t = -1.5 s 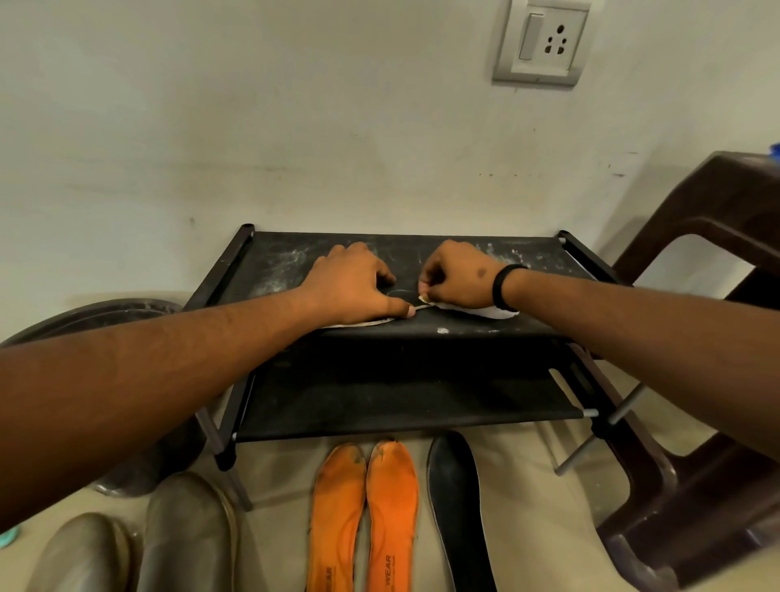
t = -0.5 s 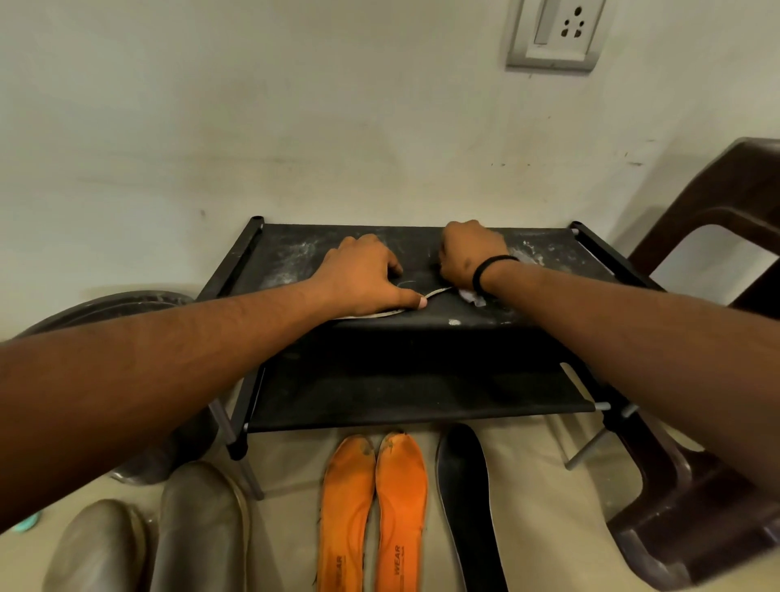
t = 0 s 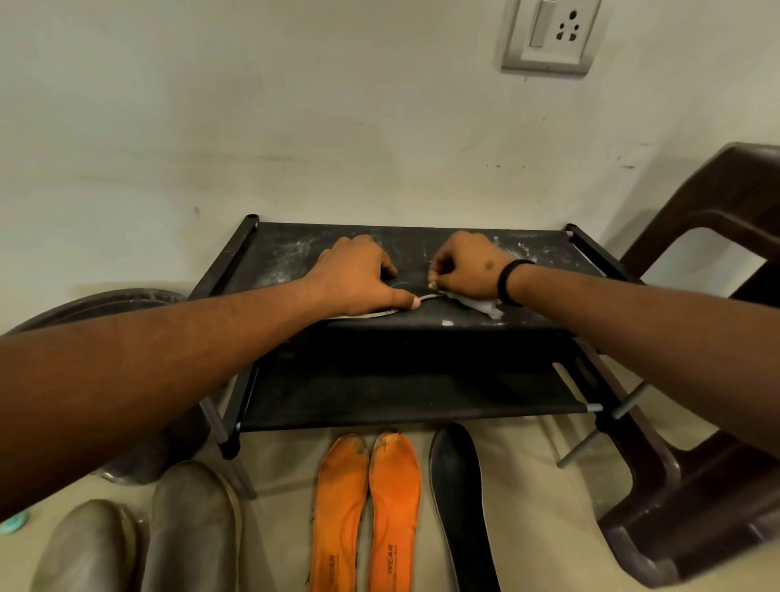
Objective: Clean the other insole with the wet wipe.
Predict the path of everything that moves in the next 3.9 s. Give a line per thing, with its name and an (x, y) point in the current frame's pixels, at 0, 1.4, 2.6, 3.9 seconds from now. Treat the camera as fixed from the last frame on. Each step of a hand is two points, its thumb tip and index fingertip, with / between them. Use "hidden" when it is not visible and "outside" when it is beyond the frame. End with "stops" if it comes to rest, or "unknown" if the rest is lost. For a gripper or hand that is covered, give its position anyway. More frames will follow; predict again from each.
white wet wipe: (477, 304) (465, 285) (488, 301) (496, 293)
right hand: (437, 282)/(435, 287) (451, 257)/(450, 255) (457, 267)/(461, 275) (465, 263)/(464, 270)

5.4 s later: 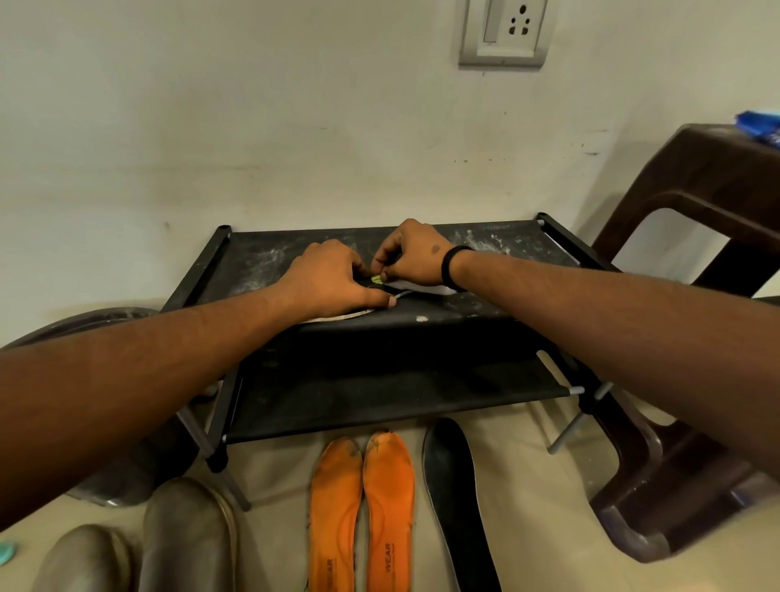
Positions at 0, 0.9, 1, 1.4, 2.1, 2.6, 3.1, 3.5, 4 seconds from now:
white wet wipe: (418, 288) (414, 293) (423, 295) (410, 285) (423, 288) (426, 292) (429, 288) (441, 274) (427, 285)
left hand: (398, 296)/(370, 288) (396, 297)/(353, 292) (396, 298)/(362, 288) (398, 295)/(371, 283) (393, 297)/(368, 278) stops
right hand: (386, 277)/(376, 272) (381, 270)/(378, 274) (394, 277)/(387, 284) (395, 265)/(387, 268) (404, 267)/(396, 270) (409, 264)/(401, 267) (415, 265)/(408, 264) (441, 251)/(435, 259) (405, 259)/(403, 260)

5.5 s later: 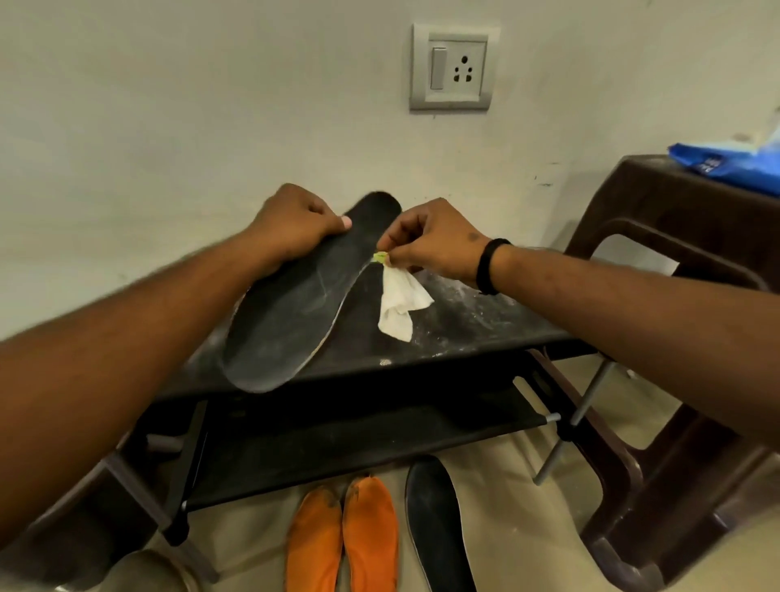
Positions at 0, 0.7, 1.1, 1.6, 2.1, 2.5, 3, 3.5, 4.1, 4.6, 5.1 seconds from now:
black insole with white edge: (311, 293) (355, 275) (345, 297) (358, 321) (348, 322) (350, 328) (341, 329) (341, 327) (356, 326) stops
white wet wipe: (399, 297) (434, 281) (454, 315) (435, 334) (426, 347) (412, 346) hidden hidden (413, 330) (419, 320) (419, 319)
left hand: (353, 221)/(342, 234) (322, 263)/(316, 281) (297, 302)/(285, 294) (363, 348)/(342, 322) (366, 348)/(339, 323) (366, 348)/(335, 335) (364, 348)/(337, 334) (364, 348)/(332, 336) (365, 344)/(337, 336) (364, 343)/(337, 335) (365, 345)/(331, 346)
right hand: (389, 257)/(385, 251) (410, 232)/(406, 230) (416, 281)/(414, 279) (392, 313)/(381, 322) (372, 329)/(366, 335) (368, 320)/(365, 326) (359, 334)/(354, 339) (366, 340)/(361, 347) (381, 307)/(375, 308) (379, 296)/(373, 297) (381, 289)/(380, 291)

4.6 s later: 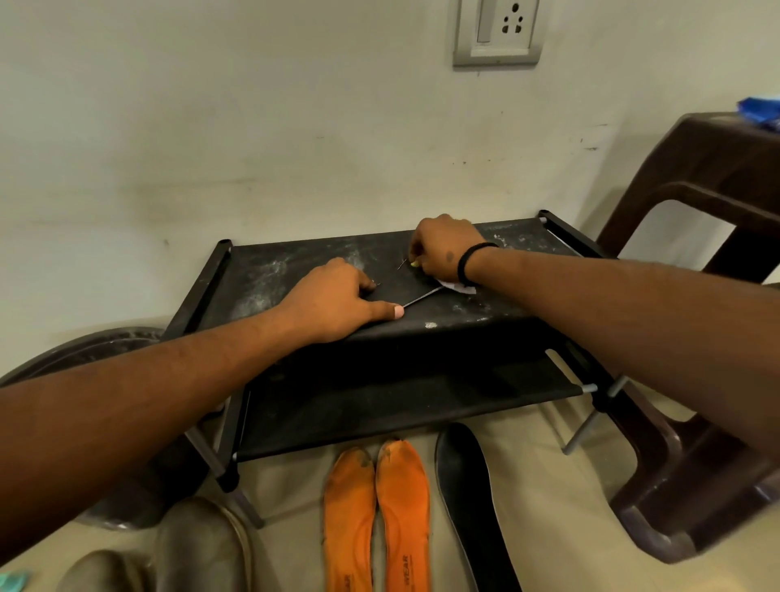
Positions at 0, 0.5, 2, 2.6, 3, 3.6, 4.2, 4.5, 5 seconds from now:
black insole with white edge: (399, 284) (399, 283) (409, 280) (413, 281) (409, 281) (432, 276) (429, 278) stops
white wet wipe: (457, 287) (457, 286) (488, 291) (509, 294) (491, 282) (523, 290) (507, 305) (522, 301) (490, 289)
left hand: (406, 306)/(376, 299) (409, 307)/(371, 310) (406, 308)/(378, 308) (384, 301)/(394, 286) (393, 297)/(367, 310) (422, 299)/(420, 287) (422, 297)/(416, 287) stops
right hand: (417, 262)/(411, 263) (419, 255)/(417, 257) (457, 265)/(443, 270) (475, 262)/(465, 266) (464, 256)/(445, 255) (476, 269)/(461, 282) (469, 275)/(462, 282) (464, 281)/(468, 283) (447, 289)/(457, 297)

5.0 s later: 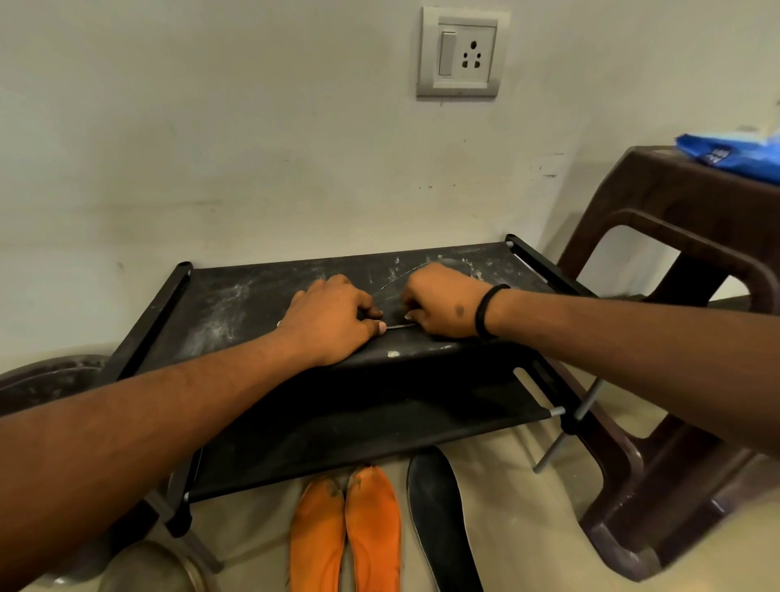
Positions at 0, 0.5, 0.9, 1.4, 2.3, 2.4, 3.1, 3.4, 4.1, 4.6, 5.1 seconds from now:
white wet wipe: (456, 312) (430, 302) (410, 294) (426, 298) (450, 304) (451, 307) (402, 318) (442, 289) (428, 278) (440, 269) (426, 269)
left hand: (385, 323)/(379, 315) (385, 323)/(377, 326) (386, 322)/(380, 315) (385, 320)/(379, 316) (392, 317)/(366, 326) (391, 318)/(365, 325) (390, 328)/(380, 308) (391, 328)/(386, 303) stops
right hand: (413, 313)/(423, 320) (420, 306)/(413, 310) (413, 292)/(408, 293) (406, 283)/(402, 285) (428, 272)/(428, 267) (426, 270)/(425, 269) (409, 313)/(408, 316) (450, 285)/(445, 289) (431, 281)/(428, 285) (446, 266)/(447, 264) (433, 264)/(436, 259)

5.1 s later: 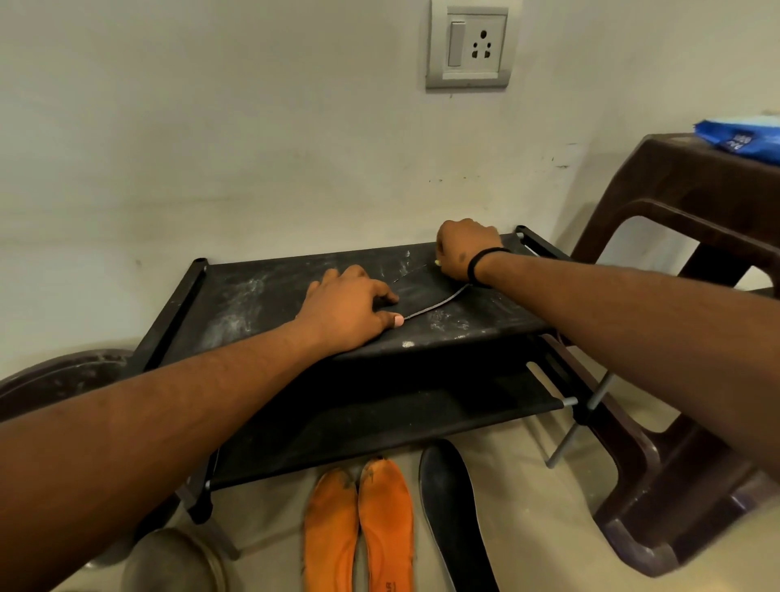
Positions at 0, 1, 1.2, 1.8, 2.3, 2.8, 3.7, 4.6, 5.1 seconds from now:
black insole with white edge: (411, 292) (407, 295) (398, 310) (405, 297) (405, 296) (407, 295) (445, 254) (557, 544) (512, 519)
white wet wipe: (438, 262) (482, 299) (482, 303) (483, 314) (441, 294) (422, 272) (528, 308) (571, 480) (588, 547)
left hand: (404, 317)/(398, 295) (404, 319)/(388, 313) (402, 318)/(386, 313) (404, 317)/(387, 313) (403, 317)/(387, 314) (404, 318)/(386, 312) (437, 243)/(424, 274) (536, 559)/(543, 572) (513, 543)/(506, 549)
right hand: (444, 258)/(447, 253) (437, 271)/(435, 274) (407, 292)/(402, 297) (440, 282)/(438, 288) (445, 287)/(441, 294) (432, 267)/(429, 271) (494, 242)/(481, 244) (620, 501)/(604, 501) (554, 508)/(550, 486)

